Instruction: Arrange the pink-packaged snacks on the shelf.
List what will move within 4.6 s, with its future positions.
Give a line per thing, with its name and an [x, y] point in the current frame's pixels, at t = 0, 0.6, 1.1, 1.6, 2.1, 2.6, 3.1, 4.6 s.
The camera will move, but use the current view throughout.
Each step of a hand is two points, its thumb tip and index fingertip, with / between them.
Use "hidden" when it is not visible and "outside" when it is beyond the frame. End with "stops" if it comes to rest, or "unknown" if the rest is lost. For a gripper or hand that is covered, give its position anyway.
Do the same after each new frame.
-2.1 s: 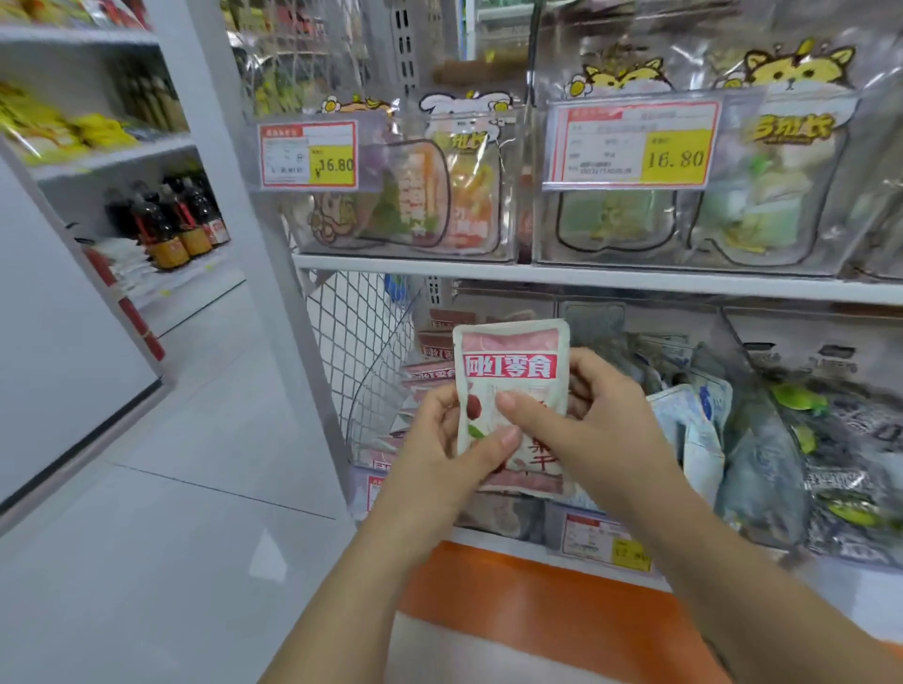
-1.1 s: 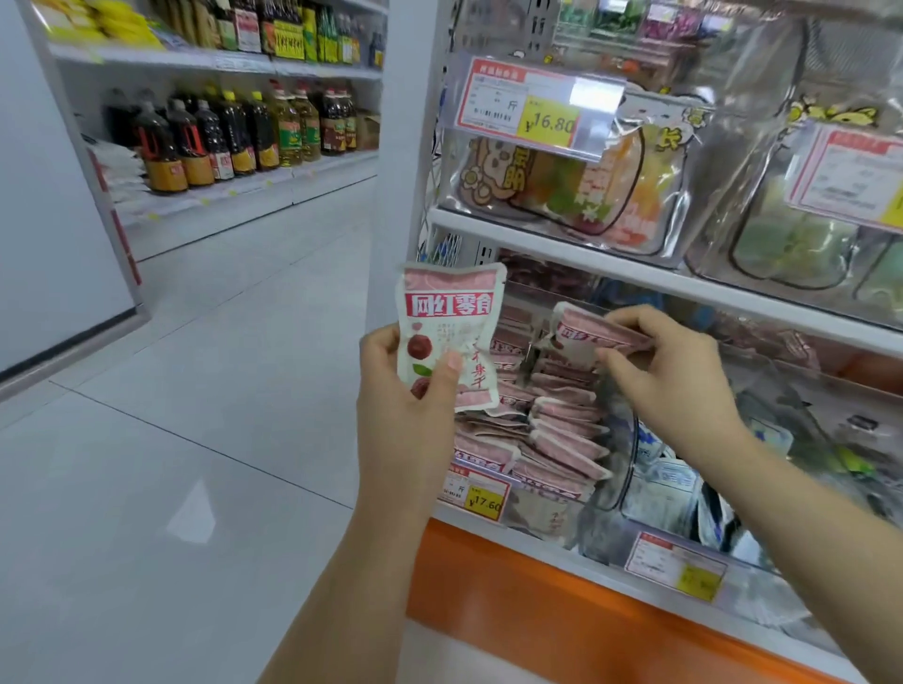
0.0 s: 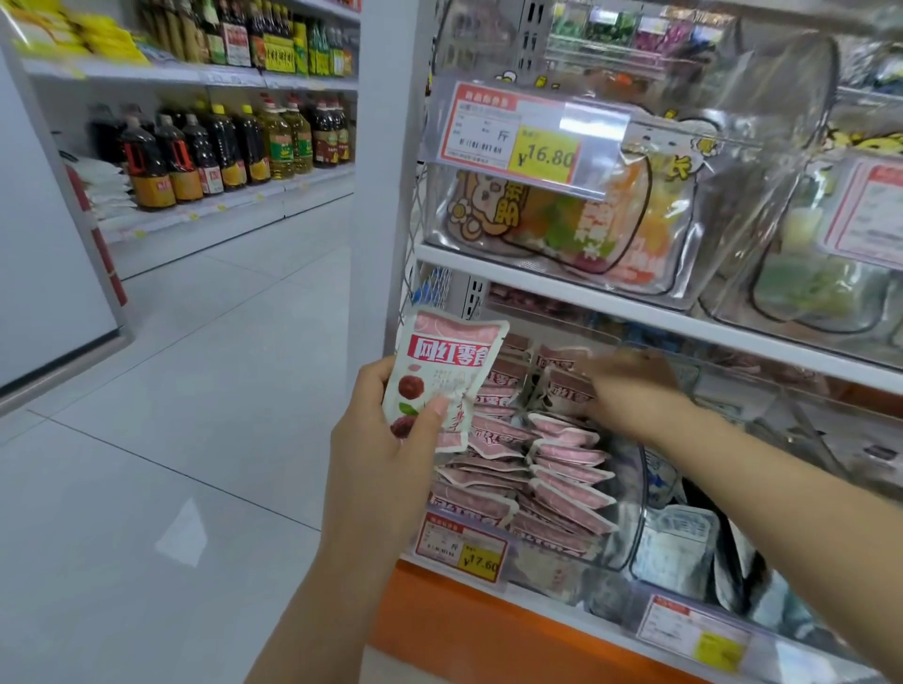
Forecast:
pink and white dried fruit packet: [442, 378] [564, 389] [598, 460] [558, 479] [464, 482] [478, 487] [481, 486] hidden
left hand: [449, 395]/[430, 362] [443, 429]/[462, 419] [477, 480]/[480, 459] [462, 437]/[469, 432] [452, 448]/[466, 457] [492, 481]/[494, 470] [428, 542]/[469, 507] [463, 520]/[486, 491]
right hand: [570, 392]/[561, 356] [572, 396]/[570, 371] [602, 461]/[607, 448] [560, 489]/[568, 468] [494, 490]/[460, 444] [535, 495]/[519, 482] [580, 528]/[572, 532] [469, 430]/[475, 436]

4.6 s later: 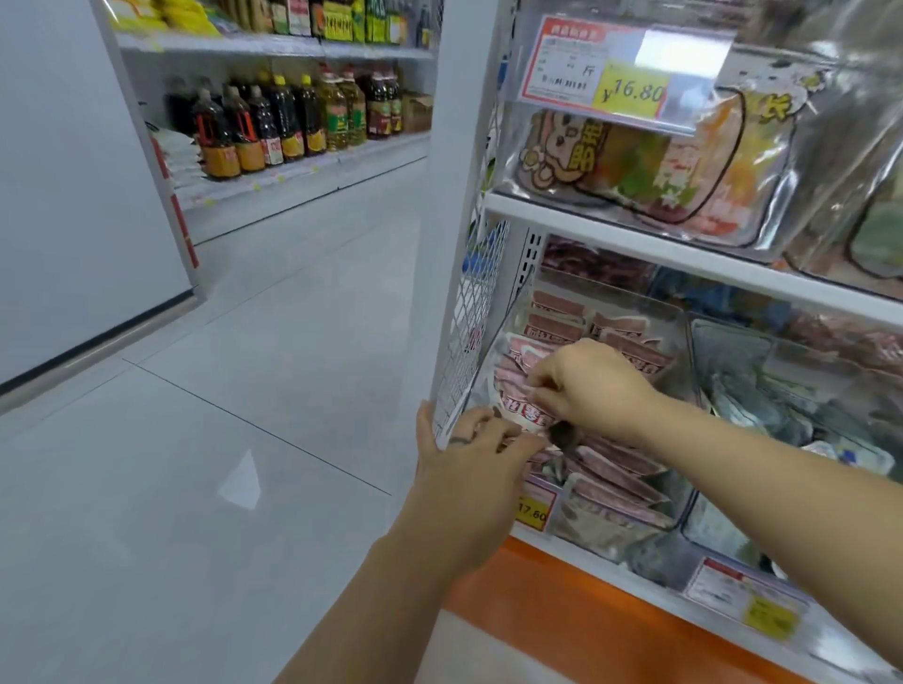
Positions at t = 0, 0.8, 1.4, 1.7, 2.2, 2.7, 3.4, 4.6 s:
pink and white dried fruit packet: hidden hidden hidden hidden [631, 329] [631, 329] [631, 329] [610, 339]
left hand: [513, 470]/[536, 445] [547, 421]/[541, 408] [545, 416]/[540, 414] [548, 427]/[551, 404] [615, 347]/[634, 330] [614, 351]/[622, 335] [616, 339]/[634, 336] [617, 370]/[634, 352]
right hand: [522, 386]/[527, 394] [556, 366]/[549, 355] [536, 361]/[549, 370] [615, 327]/[601, 312] [668, 375]/[633, 351] [675, 378]/[632, 358] [667, 372]/[633, 350] [624, 330]/[622, 334]

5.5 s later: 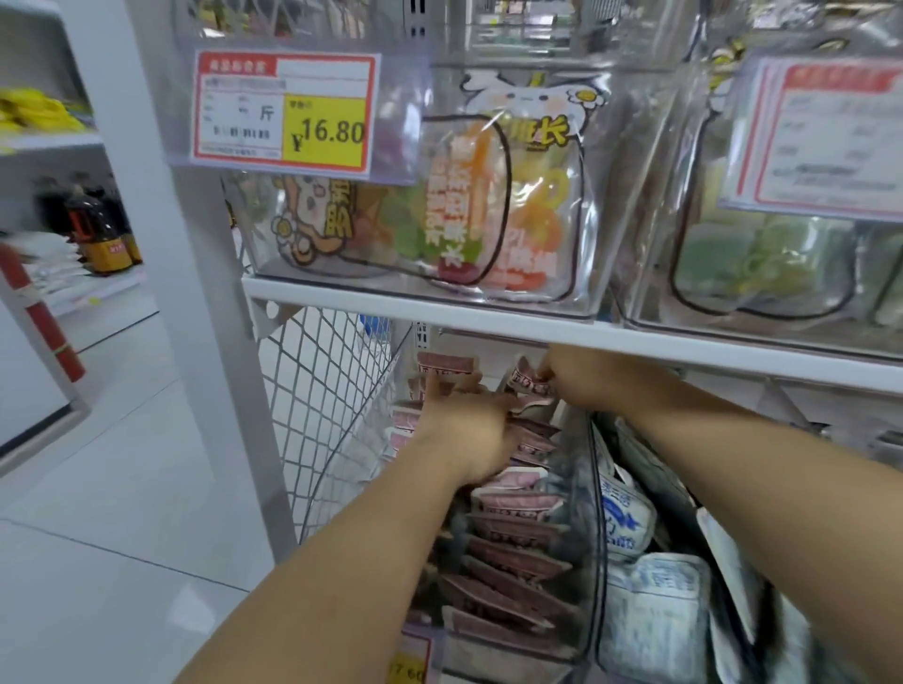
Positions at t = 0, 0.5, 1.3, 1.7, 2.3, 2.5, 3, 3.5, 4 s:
pink and white dried fruit packet: [528, 381] [525, 375] [527, 382] [522, 465] [539, 471] [549, 480] [559, 435] [521, 391] [514, 394]
left hand: [521, 420]/[519, 396] [504, 396]/[509, 386] [496, 356]/[515, 357] [508, 425]/[518, 418] [547, 518]/[539, 457] [535, 534]/[540, 496] [480, 440]/[479, 415] [465, 426]/[482, 410] [469, 432]/[487, 415]
right hand: [554, 369]/[544, 378] [550, 397]/[529, 408] [536, 353]/[535, 352] [582, 493]/[533, 477] [532, 505]/[578, 486] [543, 507]/[593, 498] [578, 451]/[574, 429] [528, 379]/[533, 391] [504, 398]/[504, 380]

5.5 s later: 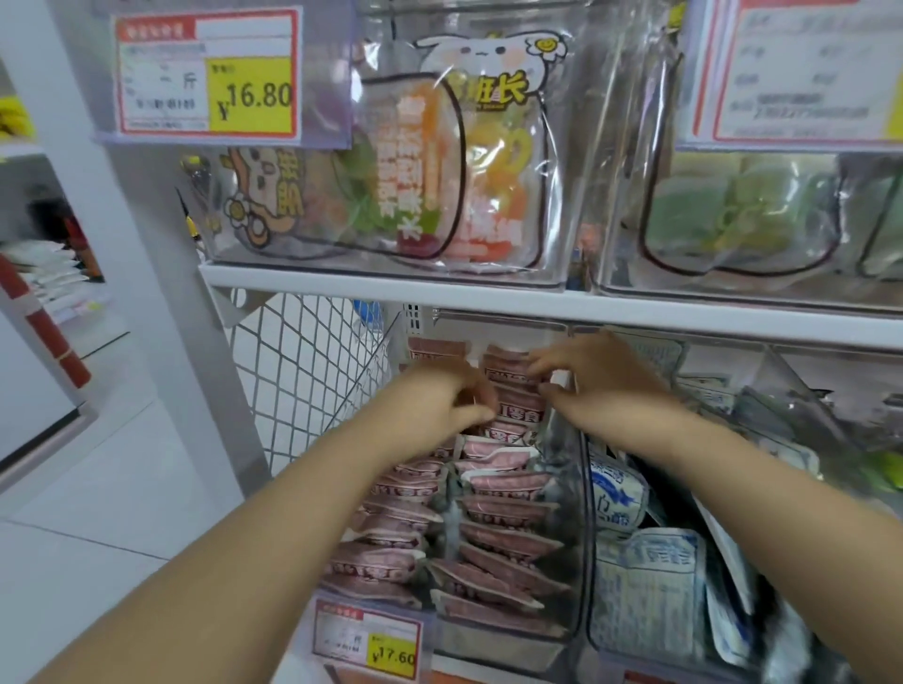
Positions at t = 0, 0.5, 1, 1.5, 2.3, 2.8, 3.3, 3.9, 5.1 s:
left hand: [494, 412]/[498, 408] [494, 406]/[494, 410] [511, 424]/[514, 419] [510, 445]/[513, 433] [524, 449]/[535, 431] [523, 601]/[506, 582] [525, 536]/[514, 530] [504, 522]/[496, 539] [451, 371]/[472, 356]
right hand: [531, 377]/[514, 365] [550, 410]/[538, 420] [544, 433]/[538, 450] [544, 460]/[536, 481] [554, 481]/[545, 491] [573, 604]/[561, 589] [551, 558]/[547, 555] [539, 617]/[547, 619] [590, 412]/[563, 392]

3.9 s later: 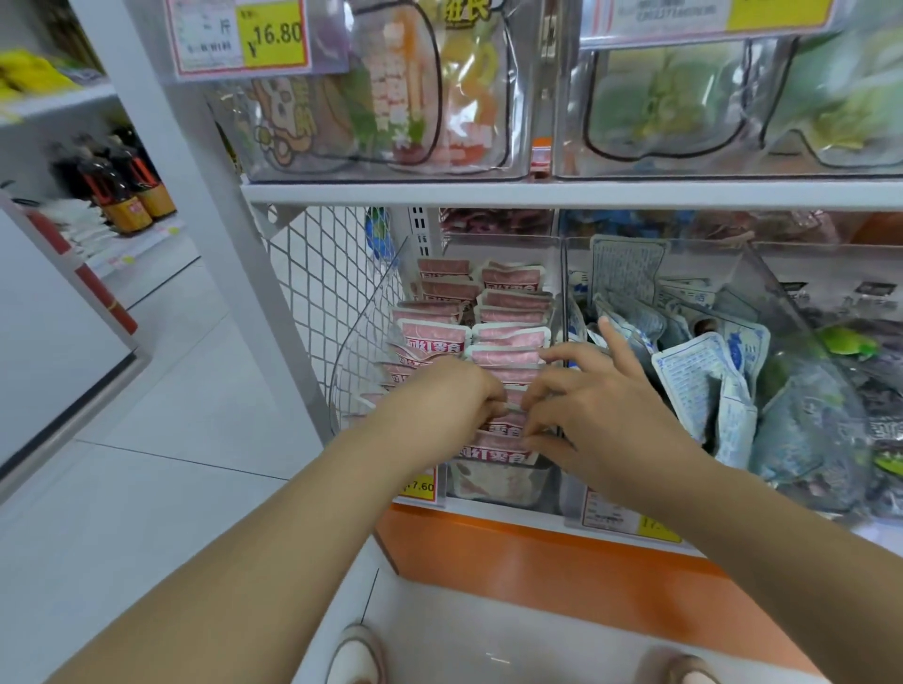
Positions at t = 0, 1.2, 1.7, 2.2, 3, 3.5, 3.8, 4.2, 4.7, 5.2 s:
left hand: [499, 395]/[494, 410] [454, 281]/[473, 269] [406, 300]/[417, 296] [412, 284]/[412, 287] [411, 310]/[430, 271] [433, 301]/[434, 275] [434, 301]/[439, 268] [434, 303]/[441, 282] [423, 311]/[419, 266] [408, 374]/[413, 345]
right hand: [524, 457]/[529, 455] [568, 301]/[547, 288] [465, 263]/[459, 263] [451, 280]/[453, 279] [444, 292]/[433, 298] [451, 266]/[440, 268] [443, 279]/[449, 282] [450, 261]/[453, 271] [443, 268]/[430, 270] [422, 326]/[405, 298]

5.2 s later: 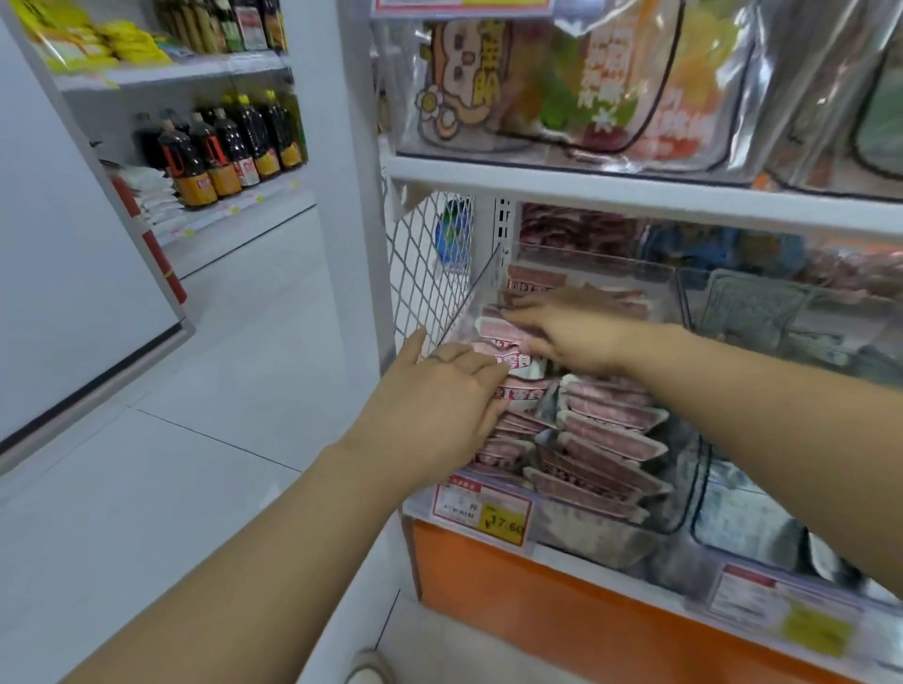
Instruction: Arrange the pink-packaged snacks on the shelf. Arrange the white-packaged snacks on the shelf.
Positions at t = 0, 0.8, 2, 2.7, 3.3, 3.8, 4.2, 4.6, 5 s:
white and blue plum packet: [751, 515] hidden hidden hidden hidden [826, 372] [782, 408] [761, 416] [779, 419]
left hand: [510, 394]/[510, 363] [427, 451]/[455, 428] [429, 443]/[431, 427] [867, 502]/[873, 468] [836, 490]/[844, 465] [838, 331]/outside outside [818, 451]/[811, 338] [856, 457]/[816, 324]
right hand: [513, 342]/[495, 309] [494, 358]/[480, 350] [491, 389]/[468, 382] outside outside/[897, 468] outside outside outside outside

